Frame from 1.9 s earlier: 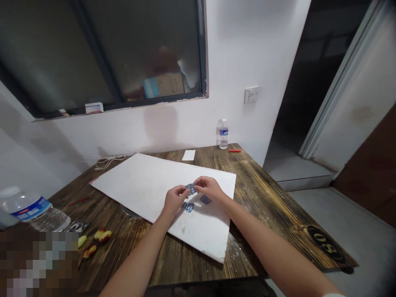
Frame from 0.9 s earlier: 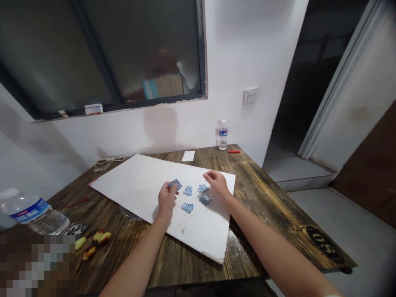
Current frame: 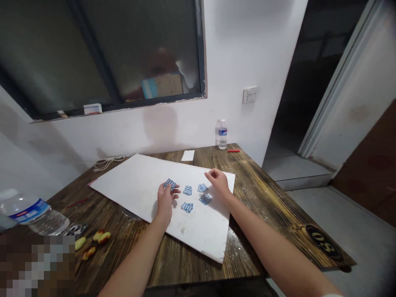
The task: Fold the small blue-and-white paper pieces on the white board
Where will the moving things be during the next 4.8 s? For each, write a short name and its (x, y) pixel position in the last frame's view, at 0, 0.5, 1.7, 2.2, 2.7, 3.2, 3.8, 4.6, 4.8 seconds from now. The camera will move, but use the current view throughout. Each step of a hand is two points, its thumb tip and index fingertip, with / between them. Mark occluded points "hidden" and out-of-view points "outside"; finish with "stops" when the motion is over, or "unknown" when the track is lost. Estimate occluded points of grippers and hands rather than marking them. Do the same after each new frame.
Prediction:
blue-and-white paper piece: (170, 184) (172, 189) (177, 194) hidden hidden hidden hidden hidden (182, 200)
left hand: (172, 185)/(171, 184) (174, 185)/(173, 186) (178, 194)/(180, 190) (189, 208)/(191, 207) (188, 210)/(189, 204) (188, 210)/(188, 206) (193, 209)/(193, 207) (193, 200)/(196, 196) (181, 191)/(184, 190)
right hand: (205, 173)/(210, 177) (205, 173)/(209, 178) (202, 179)/(205, 182) (202, 179)/(205, 182) (202, 179)/(204, 183) (202, 181)/(204, 184) (206, 177)/(208, 181) (215, 172)/(216, 177) (216, 173)/(215, 177)

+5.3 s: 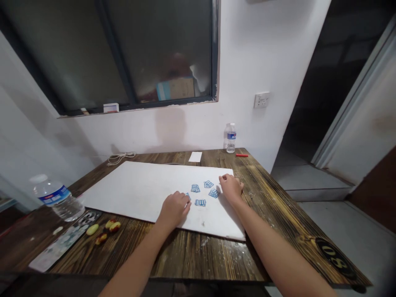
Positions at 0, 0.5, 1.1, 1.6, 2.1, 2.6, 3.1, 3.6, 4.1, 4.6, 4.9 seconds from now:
blue-and-white paper piece: (188, 197) (186, 198) (186, 198) (186, 198) (186, 198) (187, 196) (186, 194) (187, 194) (190, 190) (193, 191) (197, 190)
red-and-yellow fruit piece: (115, 226) (115, 226) (126, 223) hidden hidden hidden hidden hidden hidden hidden hidden
left hand: (188, 204)/(188, 206) (112, 239)/(109, 236) (128, 229)/(126, 221) unknown
right hand: (221, 177)/(221, 180) (221, 179)/(221, 181) (221, 178)/(221, 180) (221, 178)/(221, 180) (220, 179)/(220, 181) (220, 178)/(220, 181) (220, 179)/(220, 182) (219, 180)/(219, 182) (219, 179)/(219, 182) (204, 185)/(205, 189) (201, 189)/(204, 192)

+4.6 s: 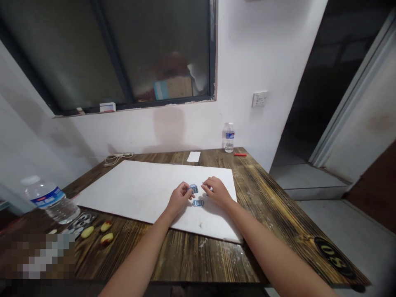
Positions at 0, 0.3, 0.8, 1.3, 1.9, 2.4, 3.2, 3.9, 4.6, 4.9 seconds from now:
right hand: (202, 186)/(203, 190) (199, 190)/(202, 192) stops

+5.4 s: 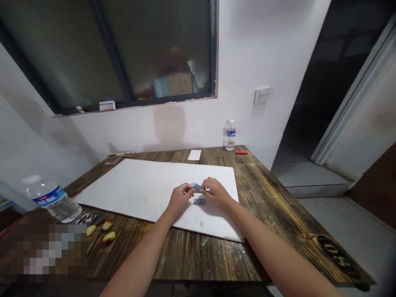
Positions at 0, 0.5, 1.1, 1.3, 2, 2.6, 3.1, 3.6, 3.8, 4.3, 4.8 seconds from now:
blue-and-white paper piece: (197, 188) (197, 190) (195, 188) (195, 187) (197, 186) (197, 190) (185, 183) (184, 181) (182, 181) (188, 185) (199, 205)
blue-and-white paper piece: (199, 201) (199, 201) (199, 201) (199, 201) (199, 201) (199, 201) (196, 201) (196, 202) (196, 203) (204, 186) (205, 181)
left hand: (195, 189)/(193, 193) (195, 189)/(192, 195) (198, 191)/(195, 194) (198, 190)/(195, 194) (196, 189)/(196, 194) (199, 195)/(201, 194) (188, 185)/(190, 185) (185, 184)/(188, 181) (184, 184)/(186, 181) (190, 187)/(193, 182) (198, 206)/(203, 206)
right hand: (199, 190)/(203, 193) (198, 192)/(203, 197) (198, 190)/(199, 195) (198, 189)/(201, 193) (198, 189)/(200, 194) (197, 191)/(199, 195) (196, 207)/(195, 197) (197, 207)/(195, 201) (197, 207)/(195, 201) (201, 189)/(201, 188) (204, 181)/(205, 180)

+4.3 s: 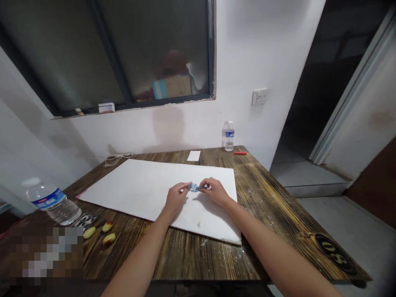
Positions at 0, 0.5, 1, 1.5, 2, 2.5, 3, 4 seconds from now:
blue-and-white paper piece: (187, 186) (199, 206) (198, 208) (198, 208) hidden hidden hidden hidden
blue-and-white paper piece: (204, 186) (205, 181) (200, 187) (199, 199) (192, 211) stops
left hand: (189, 187)/(193, 183) (197, 206)/(202, 206) (196, 194)/(195, 197) (196, 197)/(197, 199) (197, 202)/(200, 199) (194, 196)/(197, 196) stops
right hand: (200, 189)/(200, 189) (203, 181)/(205, 181) (200, 188)/(203, 186) (201, 186)/(202, 188) (211, 197)/(209, 189) (211, 203)/(207, 193) (211, 204)/(206, 195) (211, 203)/(206, 197)

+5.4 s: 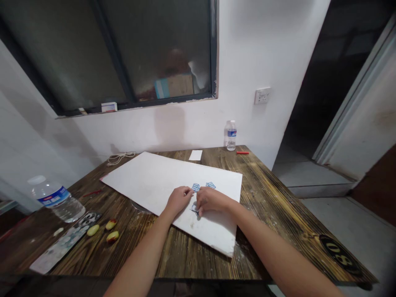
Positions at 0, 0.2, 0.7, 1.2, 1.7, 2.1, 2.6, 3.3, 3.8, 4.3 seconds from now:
blue-and-white paper piece: (210, 186) (210, 186) (207, 187) (207, 184) (208, 182) (205, 186) (196, 206) (199, 209) stops
left hand: (192, 191)/(194, 195) (192, 192)/(193, 196) (193, 192)/(194, 195) (192, 192)/(193, 195) (192, 191)/(194, 195) (192, 191)/(193, 194) (191, 190)/(193, 194) (189, 191)/(192, 186) (193, 195)/(198, 190) (192, 195)/(195, 189)
right hand: (198, 213)/(197, 212) (196, 204)/(198, 205) (209, 189)/(207, 187) (213, 187)/(209, 187) (213, 182)/(207, 180) (205, 186)/(200, 187) (196, 203)/(194, 205) (206, 189)/(200, 186) (206, 192)/(197, 188) (205, 196)/(196, 186)

